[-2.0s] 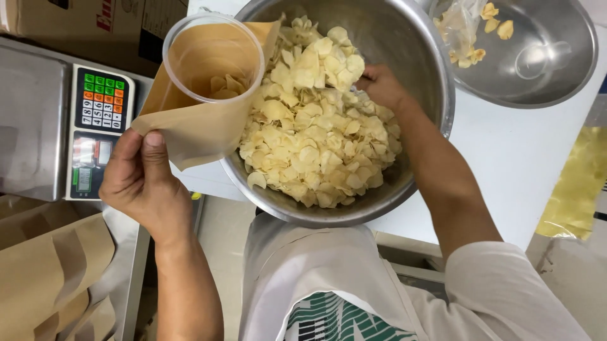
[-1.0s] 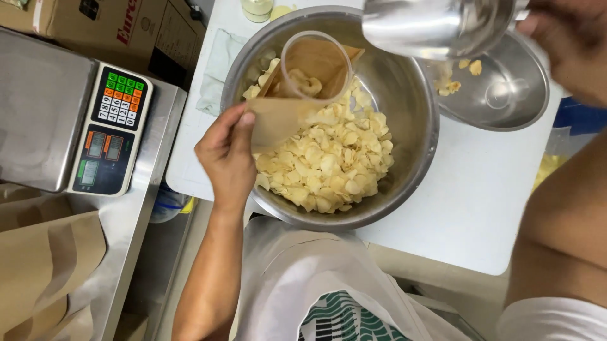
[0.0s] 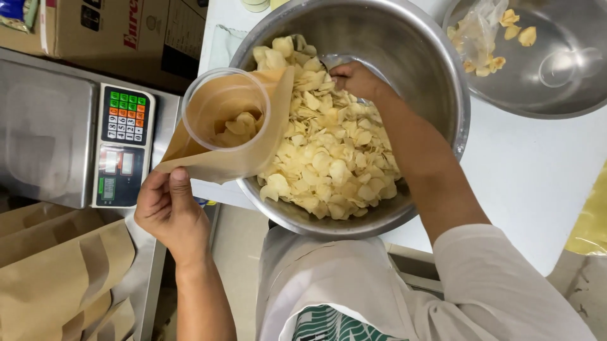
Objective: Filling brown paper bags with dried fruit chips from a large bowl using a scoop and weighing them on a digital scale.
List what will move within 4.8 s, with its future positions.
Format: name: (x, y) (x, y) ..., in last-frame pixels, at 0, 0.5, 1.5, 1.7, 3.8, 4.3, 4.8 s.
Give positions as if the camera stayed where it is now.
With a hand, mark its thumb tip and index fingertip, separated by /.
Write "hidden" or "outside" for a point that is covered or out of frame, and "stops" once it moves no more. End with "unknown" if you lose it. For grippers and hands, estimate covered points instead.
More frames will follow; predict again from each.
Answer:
metal scoop: (318, 68) (389, 59) (410, 100) (403, 102) hidden (363, 65) (326, 71)
clear plastic cup funnel: (226, 110) (265, 121) (221, 155) (196, 161) (330, 123) (357, 154) (343, 156)
brown paper bag: (223, 142) (244, 157) (195, 189) (179, 198) (288, 156) (313, 174) (301, 171)
left hand: (178, 168)/(176, 164) (196, 172)/(200, 163) (144, 205)/(135, 202) (135, 223)/(139, 220) (240, 147)/(244, 132) (262, 163)/(264, 150) (260, 158)/(260, 145)
right hand: (332, 82)/(326, 75) (462, 74)/(446, 59) (453, 111)/(450, 107) (439, 114)/(436, 109) unknown

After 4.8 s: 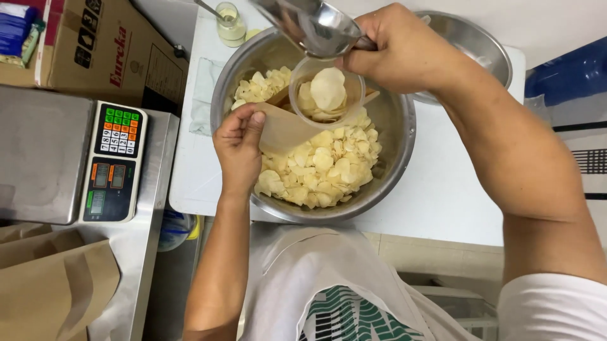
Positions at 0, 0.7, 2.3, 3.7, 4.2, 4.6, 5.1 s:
metal scoop: (308, 24) (376, 32) (394, 104) (470, 179) (470, 140) (351, 102) (306, 109)
clear plastic cup funnel: (327, 91) (326, 54) (332, 109) (429, 170) (410, 171) stops
brown paper bag: (294, 125) (292, 113) outside (5, 141) (40, 152) (76, 165) (123, 181)
left hand: (261, 115)/(259, 107) (255, 120)/(254, 112) outside outside unknown
right hand: (342, 63)/(362, 67) (352, 59)/(354, 65) (366, 119)/(370, 131) (439, 192)/(444, 191) (445, 160)/(456, 162) (373, 110)/(376, 111) (322, 109)/(317, 110)

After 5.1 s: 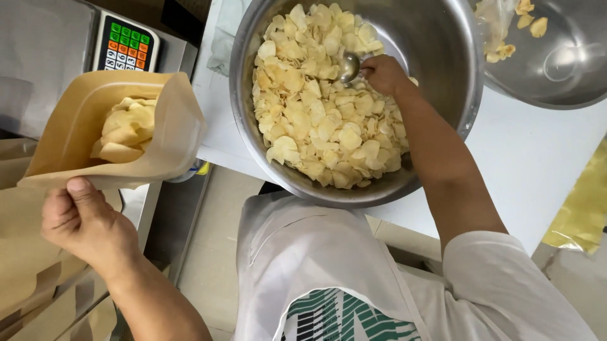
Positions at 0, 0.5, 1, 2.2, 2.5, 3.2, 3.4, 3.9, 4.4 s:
metal scoop: (347, 67) (390, 67) (382, 20) (445, 75) (444, 84) (443, 80) (446, 80) (418, 96) (415, 59)
brown paper bag: (119, 131) (157, 101) (271, 88) (30, 31) outside outside outside outside outside
left hand: (73, 177)/(87, 216) (97, 143)/(114, 166) (206, 95)/(215, 77) outside outside outside outside outside outside
right hand: (366, 72)/(360, 71) (425, 78)/(421, 70) outside (465, 114)/(460, 106) (458, 122)/(455, 114) (454, 120)/(452, 117) (456, 120)/(453, 118) (449, 125)/(449, 110) (432, 103)/(428, 104)

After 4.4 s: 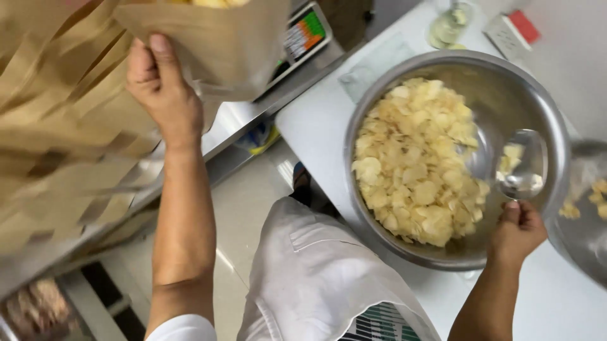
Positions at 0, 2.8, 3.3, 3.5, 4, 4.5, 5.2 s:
metal scoop: (521, 166) hidden (538, 291) (536, 298) (529, 286) (544, 276) (550, 297)
brown paper bag: hidden hidden hidden hidden (285, 209) (329, 205) (340, 220)
left hand: (155, 39)/(169, 63) outside unknown
right hand: (515, 206)/(510, 206) (436, 211)/(436, 221) (505, 299)/(504, 313) (493, 292)/(494, 300) (499, 291)/(496, 299) (528, 290)/(533, 290) (517, 308)/(518, 310)

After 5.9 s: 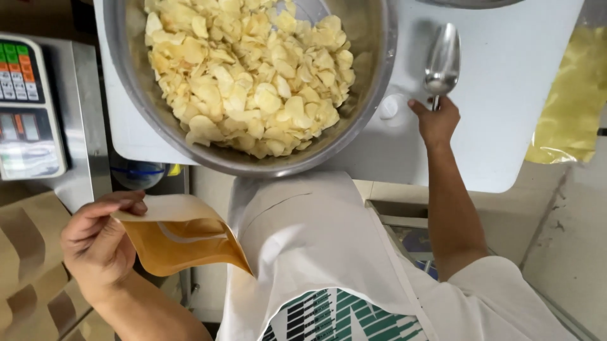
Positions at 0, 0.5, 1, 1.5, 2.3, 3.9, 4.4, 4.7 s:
metal scoop: (442, 61) (417, 44) (143, 200) (97, 151) outside hidden (200, 107) (159, 75)
clear plastic cup funnel: (394, 107) (377, 116) (186, 252) (161, 224) (70, 175) (39, 32) (3, 124) (13, 122)
brown paper bag: (185, 237) (187, 234) (137, 255) (126, 251) (75, 204) (15, 113) (14, 166) (14, 167)
left hand: (116, 217)/(119, 206) (132, 200)/(135, 195) (100, 208)/(102, 200) (82, 202)/(81, 189) (8, 231)/(5, 231) outside outside outside
right hand: (410, 99)/(426, 103) (369, 93)/(369, 110) (161, 234)/(180, 225) (147, 202)/(152, 197) outside unknown

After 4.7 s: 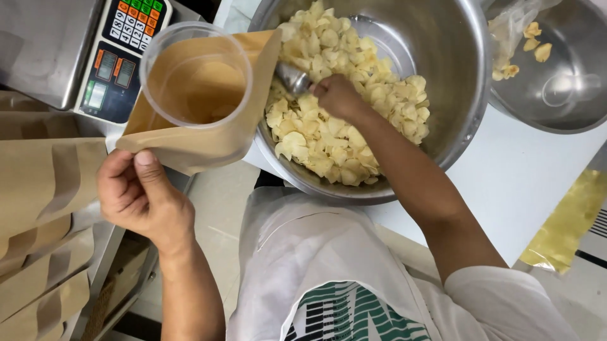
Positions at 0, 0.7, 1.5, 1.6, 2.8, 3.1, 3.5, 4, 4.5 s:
metal scoop: (291, 78) (454, 90) (403, 49) (390, 44) (420, 4) (427, 44) (430, 65) (377, 52) (389, 52)
clear plastic cup funnel: (196, 76) (233, 62) (224, 33) (228, 40) (369, 26) (347, 39) (223, 81) (214, 73) (247, 43)
brown paper bag: (197, 118) (235, 97) (225, 57) (226, 60) (323, 74) (309, 84) (210, 94) (216, 89) (229, 88)
left hand: (141, 156)/(129, 152) (175, 129)/(163, 125) (173, 97)/(164, 98) (174, 98)/(163, 99) (287, 82)/(294, 68) (262, 91)/(268, 77) (157, 125)/(152, 126) (161, 126)/(147, 129) (175, 106)/(168, 99)
right hand: (316, 88)/(315, 102) (471, 116)/(471, 117) (418, 68)/(416, 65) (406, 61)/(404, 57) outside/(543, 24) unknown

